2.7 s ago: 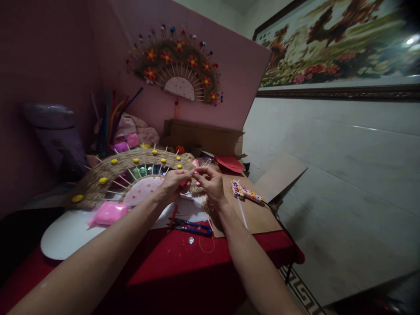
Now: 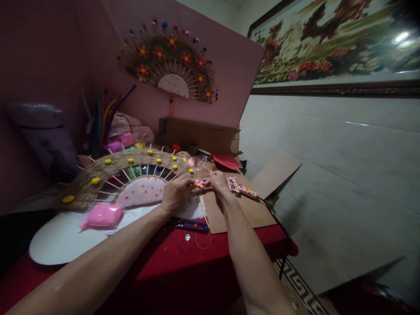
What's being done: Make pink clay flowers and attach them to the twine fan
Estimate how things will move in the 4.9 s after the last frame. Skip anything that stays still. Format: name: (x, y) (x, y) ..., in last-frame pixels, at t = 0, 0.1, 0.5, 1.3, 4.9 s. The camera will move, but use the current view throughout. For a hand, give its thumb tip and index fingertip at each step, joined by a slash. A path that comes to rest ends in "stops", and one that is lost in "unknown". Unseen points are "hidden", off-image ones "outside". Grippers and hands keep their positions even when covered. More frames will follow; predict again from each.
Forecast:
left hand: (195, 184)/(195, 186) (195, 184)/(194, 185) (195, 181)/(194, 181) (199, 186)/(197, 188) (198, 193)/(200, 185)

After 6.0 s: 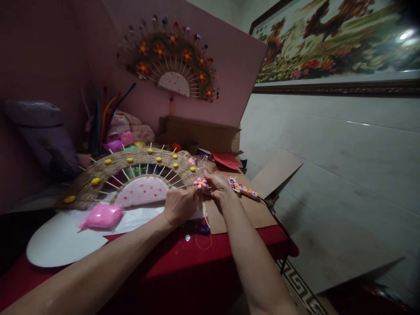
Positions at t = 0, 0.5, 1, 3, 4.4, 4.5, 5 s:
left hand: (197, 191)/(197, 189) (199, 186)/(194, 187) (198, 187)/(190, 188) (198, 181)/(195, 173) (174, 166)/(175, 163) (176, 167)/(180, 166) (173, 170)/(173, 175)

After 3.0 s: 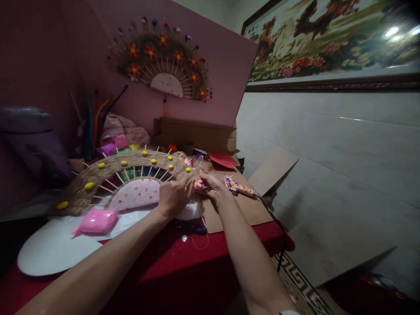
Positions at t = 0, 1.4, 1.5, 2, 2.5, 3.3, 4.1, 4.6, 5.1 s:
twine fan with yellow dots: (135, 176) (127, 177) (127, 177) (127, 177) (127, 177) (127, 175) (128, 178) stops
clear plastic wrapper: (198, 164) (198, 164) (198, 164) (198, 164) (198, 164) (200, 165) (206, 173) stops
left hand: (193, 181)/(191, 174) (169, 167)/(170, 164) (171, 169)/(175, 168) (169, 172)/(169, 176) (164, 175)/(163, 180) (164, 172)/(162, 175) (166, 171)/(163, 173) (167, 171)/(168, 168) (177, 179)/(178, 183)
right hand: (198, 173)/(198, 178) (202, 169)/(200, 173) (203, 170)/(201, 173) (199, 171)/(198, 172) (207, 167)/(203, 171) (203, 168)/(204, 165) (215, 153)/(218, 162) (197, 156)/(194, 164) (200, 166)/(195, 168)

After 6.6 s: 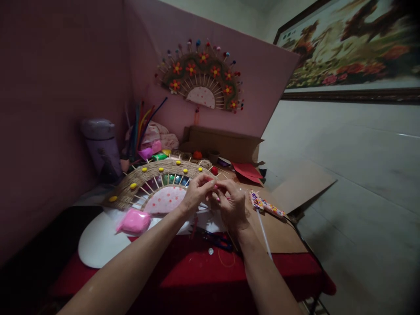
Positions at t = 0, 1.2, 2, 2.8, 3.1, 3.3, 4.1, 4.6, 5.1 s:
lump of pink clay: (214, 186) (213, 185) (213, 187) (206, 187) (205, 188) (204, 187) (206, 189) (206, 194) (207, 193)
small pink clay petal: hidden hidden hidden (229, 179) (231, 180) (230, 181) (225, 180) (217, 184) (217, 184)
left hand: (218, 181)/(214, 184) (215, 179)/(212, 181) (215, 189)/(212, 184) (213, 181)/(213, 182) (213, 177)/(212, 183) (212, 176)/(214, 181) (213, 184)/(215, 183) (218, 180)/(211, 190) (217, 179)/(209, 192)
right hand: (215, 189)/(213, 186) (216, 187)/(213, 185) (214, 190)/(211, 189) (229, 179)/(227, 178) (234, 177)/(229, 176) (231, 178)/(229, 181) (225, 179)/(224, 177) (217, 185)/(216, 182) (217, 185)/(216, 184)

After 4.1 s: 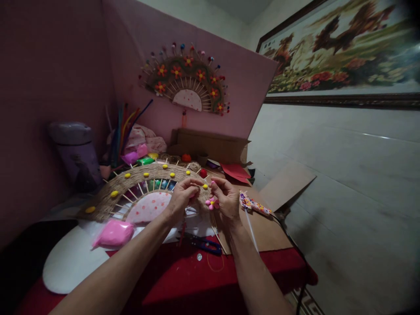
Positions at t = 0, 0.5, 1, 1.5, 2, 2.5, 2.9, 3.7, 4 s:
small pink clay petal: (213, 183) (205, 188) stops
left hand: (200, 188)/(203, 186) (205, 184)/(199, 194) (204, 182)/(196, 196) (204, 183)/(200, 193) stops
right hand: (212, 182)/(212, 180) (204, 188)/(204, 186) stops

